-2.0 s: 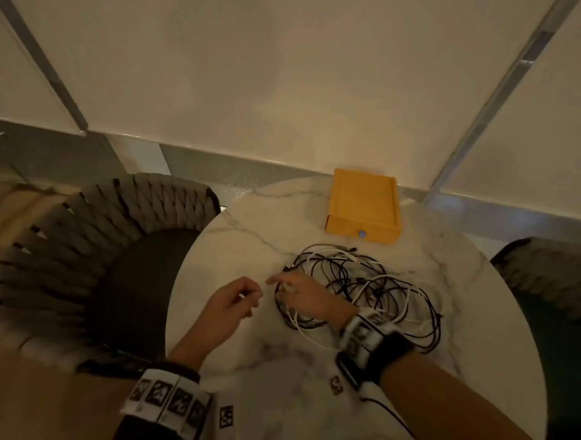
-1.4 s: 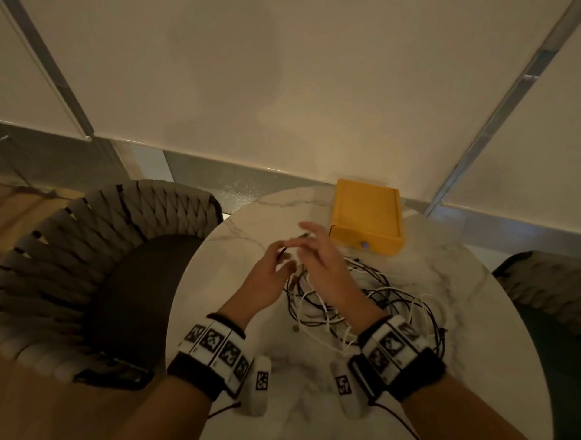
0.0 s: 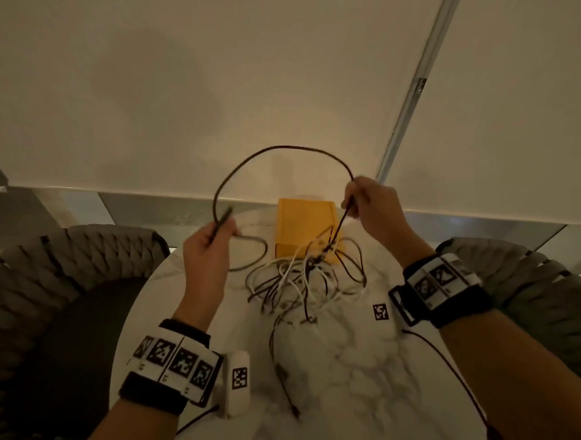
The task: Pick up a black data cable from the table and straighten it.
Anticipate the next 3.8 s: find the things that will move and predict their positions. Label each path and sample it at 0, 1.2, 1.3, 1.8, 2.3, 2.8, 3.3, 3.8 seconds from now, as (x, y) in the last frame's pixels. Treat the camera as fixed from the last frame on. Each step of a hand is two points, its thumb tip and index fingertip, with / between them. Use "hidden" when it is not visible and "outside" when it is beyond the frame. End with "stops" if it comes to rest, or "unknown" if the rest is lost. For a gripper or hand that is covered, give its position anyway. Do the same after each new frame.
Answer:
black data cable: (277, 147) (313, 140) (316, 157) (224, 298) (241, 369) (213, 369) (267, 369) (297, 387)
black USB data cable: (274, 340) (274, 340) (274, 340) (274, 340) (274, 340) (275, 342) (320, 305) (315, 294)
left hand: (229, 217)/(237, 231) (256, 224)/(252, 233) (234, 231)/(238, 244) (173, 214)/(194, 229) (209, 240)/(214, 253) (227, 253)/(231, 270) (246, 228)/(254, 235) (300, 253)/(312, 252)
right hand: (353, 198)/(343, 209) (368, 168)/(359, 181) (411, 132)/(397, 149) (397, 302)/(385, 311) (316, 365)/(295, 367) (292, 357)/(284, 357) (331, 312)/(336, 310) (305, 250)/(311, 248)

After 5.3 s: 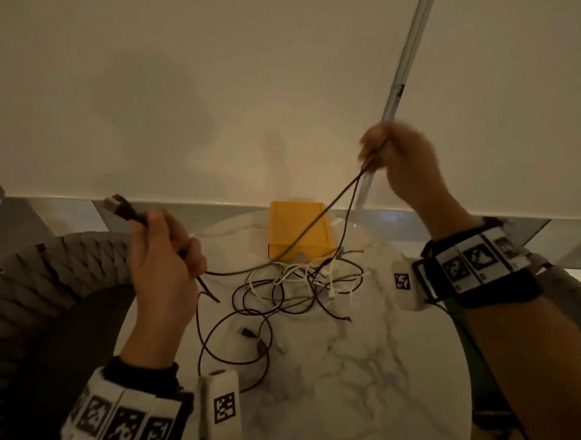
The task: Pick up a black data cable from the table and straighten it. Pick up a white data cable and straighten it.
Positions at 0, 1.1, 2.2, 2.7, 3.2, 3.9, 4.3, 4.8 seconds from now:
black data cable: (204, 345) (226, 349) (268, 435) (263, 403) (303, 379) (269, 363) (285, 372) (291, 377)
black USB data cable: (304, 231) (250, 270) (297, 434) (289, 420) (323, 388) (302, 394) (257, 366) (281, 365)
white data cable: hidden hidden (333, 353) (327, 320) (295, 278) (308, 266) (302, 278) (316, 269)
left hand: (159, 208)/(173, 222) (209, 187)/(224, 210) (231, 286)/(244, 300) (236, 286)/(247, 298) (295, 276)/(312, 275) (305, 260)/(308, 281) (294, 266)/(293, 263) (296, 262)/(303, 276)
right hand: (374, 153)/(358, 151) (232, 318)/(215, 308) (373, 416)/(364, 413) (337, 349)/(339, 346) (300, 289)/(297, 286) (297, 246)/(303, 249) (321, 278)/(322, 295) (321, 299)/(327, 297)

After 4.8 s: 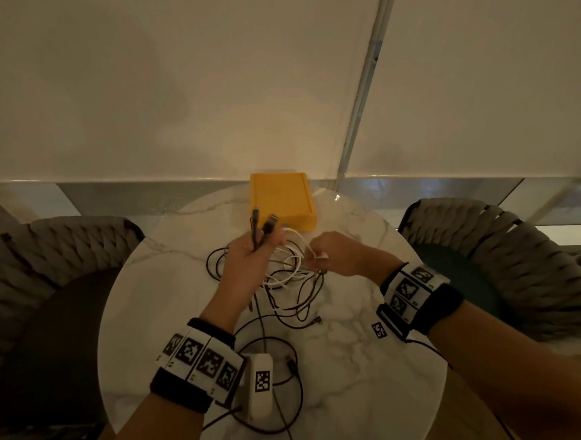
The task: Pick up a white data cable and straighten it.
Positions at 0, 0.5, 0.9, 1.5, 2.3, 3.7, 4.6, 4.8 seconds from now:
black data cable: (277, 339) (264, 333) (258, 334) (213, 373) (214, 350) (283, 369) (264, 326) (268, 326)
black USB data cable: (262, 327) (261, 340) (233, 355) (211, 378) (197, 396) (252, 350) (229, 328) (273, 314)
white data cable: (298, 236) (295, 194) (238, 284) (245, 352) (234, 365) (251, 359) hidden hidden
black cable with gold and red plugs: (283, 322) (283, 322) (283, 322) (283, 322) (261, 313) (322, 280) (295, 257) (298, 249)
left hand: (276, 229)/(284, 243) (205, 219)/(219, 219) (162, 238)/(170, 247) (158, 252)/(167, 266) (160, 262)/(164, 278) (207, 240)/(218, 251) (205, 218)/(215, 231) (299, 221)/(297, 240)
right hand: (304, 265)/(310, 263) (343, 148)/(324, 155) (375, 274)/(370, 277) (280, 342)/(271, 345) (306, 383)/(304, 387) (292, 241)/(294, 245) (330, 228)/(331, 244) (276, 207)/(284, 214)

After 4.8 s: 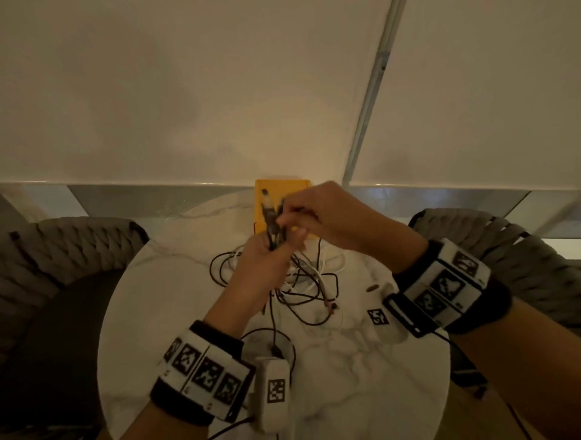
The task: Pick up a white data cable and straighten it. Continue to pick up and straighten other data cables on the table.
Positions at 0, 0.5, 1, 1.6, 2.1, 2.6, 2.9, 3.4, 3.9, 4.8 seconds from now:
black data cable: (268, 334) (278, 335) (240, 314) (232, 302) (246, 305) (261, 309) (271, 312) (258, 306) (264, 311) (242, 314)
black USB data cable: (273, 322) (258, 343) (213, 377) (195, 358) hidden hidden hidden hidden hidden hidden
white data cable: hidden (255, 330) (215, 367) (201, 353) hidden hidden hidden hidden hidden hidden
black cable with gold and red plugs: (300, 259) (280, 177) (273, 397) (257, 363) (287, 333) (283, 353) (280, 366) (278, 372) (280, 391) (252, 416)
white data cable: hidden (287, 278) (287, 278) (254, 265) (265, 199) (260, 235) (273, 247) (309, 210) (315, 194) (232, 387)
black cable with angled plug: (292, 304) (292, 304) (292, 304) (292, 304) (292, 304) (292, 304) (292, 304) (292, 304) (292, 304) (282, 285)
left hand: (301, 230)/(299, 248) (220, 229)/(236, 249) (181, 257)/(188, 261) (176, 270)/(187, 276) (257, 225)/(264, 226) (248, 229)/(266, 241) (195, 247)/(212, 269) (199, 254)/(212, 275) (202, 252)/(215, 272) (143, 277)/(149, 301)
right hand: (279, 215)/(288, 222) (344, 194)/(337, 201) (357, 338)/(334, 327) (270, 274)/(258, 265) (276, 203)/(276, 207) (278, 264)/(284, 262) (314, 212)/(309, 214) (324, 130)/(318, 139) (368, 102)/(355, 100) (313, 310)/(302, 305)

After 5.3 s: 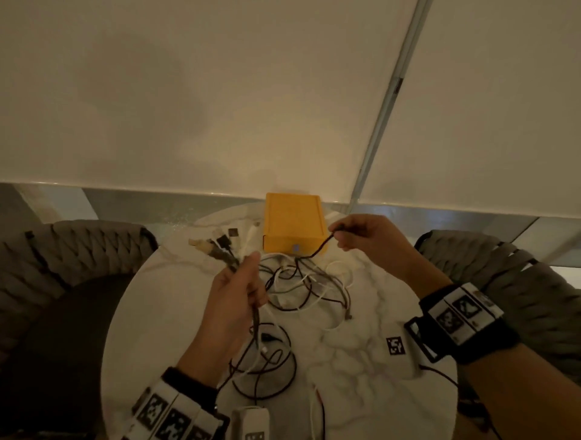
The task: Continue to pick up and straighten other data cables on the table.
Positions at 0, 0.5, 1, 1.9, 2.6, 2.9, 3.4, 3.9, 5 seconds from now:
black cable with gold and red plugs: (321, 408) (328, 397) (340, 392) (319, 364) (313, 366) (313, 368) (308, 366) (309, 367) (308, 371)
white data cable: (311, 399) (321, 346) (288, 289) (285, 281) (268, 314) (278, 306) (278, 299) (278, 294) (258, 306)
black cable with angled plug: (309, 257) (331, 220) (310, 230) (310, 179) (320, 241) (304, 246) (337, 178) (347, 209) (346, 217)
left hand: (257, 254)/(249, 284) (322, 225)/(335, 238) (283, 187)/(297, 209) (261, 194)/(267, 204) (283, 216)/(280, 221) (258, 212)/(265, 218) (226, 201)/(235, 208) (258, 199)/(268, 207) (222, 220)/(230, 228)
right hand: (335, 236)/(330, 232) (330, 209)/(332, 202) (295, 243)/(292, 245) (317, 197)/(315, 197) (320, 268)/(329, 253) (304, 266)/(309, 281) (370, 130)/(365, 137) (374, 201)/(370, 204) (354, 199)/(352, 205)

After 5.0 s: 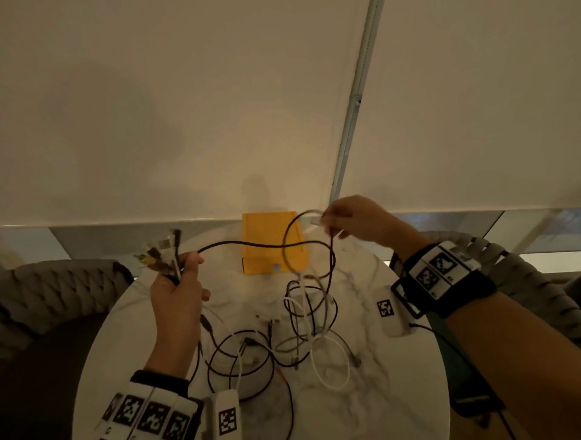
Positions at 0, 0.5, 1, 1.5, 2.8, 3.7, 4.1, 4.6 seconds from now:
black cable with gold and red plugs: (291, 404) (288, 399) (289, 402) (296, 403) hidden (285, 415) (292, 406) (300, 406)
white data cable: (234, 340) (242, 339) (251, 337) (263, 334) hidden hidden hidden hidden
black cable with angled plug: (309, 243) (302, 234) (316, 255) (301, 282) (307, 266) (274, 147) (256, 137) (306, 292)
left hand: (189, 254)/(198, 261) (228, 255)/(221, 241) (303, 257)/(294, 271) (198, 235)/(212, 223) (248, 191)/(263, 224) (199, 223)/(209, 234) (296, 249)/(291, 233) (285, 233)/(286, 266)
right hand: (324, 217)/(322, 222) (323, 188)/(316, 192) (301, 208)/(298, 218) (316, 278)/(323, 295) (294, 287)/(290, 276) (320, 218)/(309, 225) (291, 157)/(283, 169) (306, 284)/(299, 284)

